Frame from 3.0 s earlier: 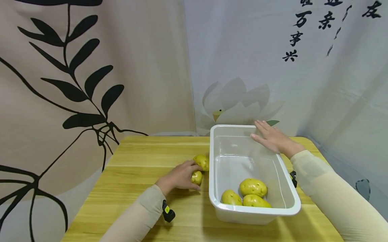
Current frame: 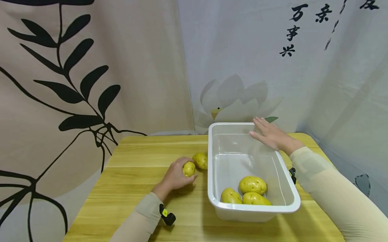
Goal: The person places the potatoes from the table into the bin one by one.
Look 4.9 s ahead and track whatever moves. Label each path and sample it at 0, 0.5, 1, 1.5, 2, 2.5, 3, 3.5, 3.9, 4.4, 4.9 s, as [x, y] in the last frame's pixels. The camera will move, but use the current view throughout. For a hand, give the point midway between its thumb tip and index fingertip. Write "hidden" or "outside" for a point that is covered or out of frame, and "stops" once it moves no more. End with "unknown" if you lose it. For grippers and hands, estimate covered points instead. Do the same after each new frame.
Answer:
yellow potato: [189, 169] [189, 165] [189, 165] [191, 163] [194, 160] [201, 160] [211, 159] [224, 155] [237, 156] [250, 155] [264, 158]
left hand: [192, 169] [193, 165] [195, 165] [198, 164] [201, 161] [207, 161] [218, 162] [229, 160] [240, 162] [251, 161] [265, 164]

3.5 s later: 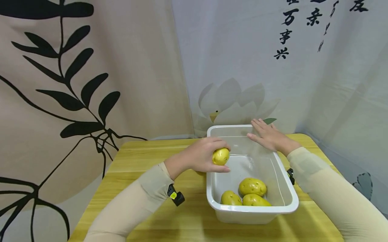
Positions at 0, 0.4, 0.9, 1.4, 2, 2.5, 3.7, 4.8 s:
yellow potato: [221, 157] [234, 157] [248, 156] [261, 159] [264, 167] [263, 171] [258, 180] [248, 180]
left hand: [226, 161] [237, 163] [248, 162] [262, 165] [265, 173] [265, 177] [257, 189] [246, 188]

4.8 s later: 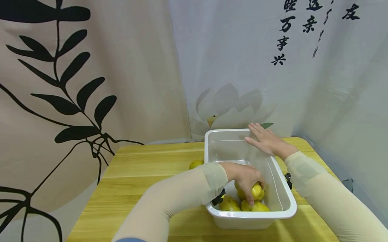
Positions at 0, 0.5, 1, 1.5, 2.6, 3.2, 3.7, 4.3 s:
yellow potato: [256, 191] [234, 195] stops
left hand: [252, 198] [262, 204] [264, 200] [266, 203] [259, 195] [237, 173] [218, 160] [200, 164]

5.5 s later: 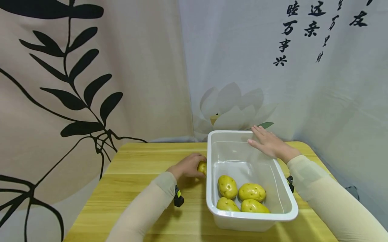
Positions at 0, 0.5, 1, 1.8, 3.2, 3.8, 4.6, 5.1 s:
yellow potato: [202, 169] [196, 167] [185, 168] [195, 186] [197, 183] [196, 181] stops
left hand: [203, 169] [194, 167] [183, 168] [189, 184] [194, 183] [193, 182] stops

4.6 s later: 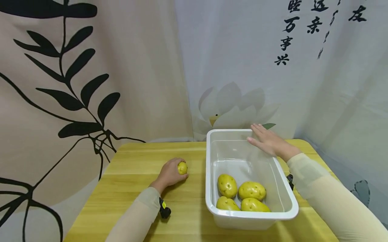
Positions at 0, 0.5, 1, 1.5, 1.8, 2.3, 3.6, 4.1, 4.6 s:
yellow potato: [182, 168] [182, 168] [182, 169] [183, 163] [184, 160] [186, 156] [213, 151] [227, 151] [237, 155]
left hand: [184, 168] [184, 169] [184, 170] [185, 164] [187, 161] [190, 158] [217, 155] [229, 156] [238, 159]

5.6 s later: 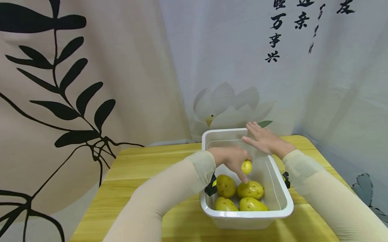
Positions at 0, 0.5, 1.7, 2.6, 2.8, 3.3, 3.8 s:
yellow potato: [246, 167] [246, 172] [242, 178] [245, 174] stops
left hand: [245, 174] [244, 179] [241, 184] [244, 180] [246, 179] [245, 177] [245, 175]

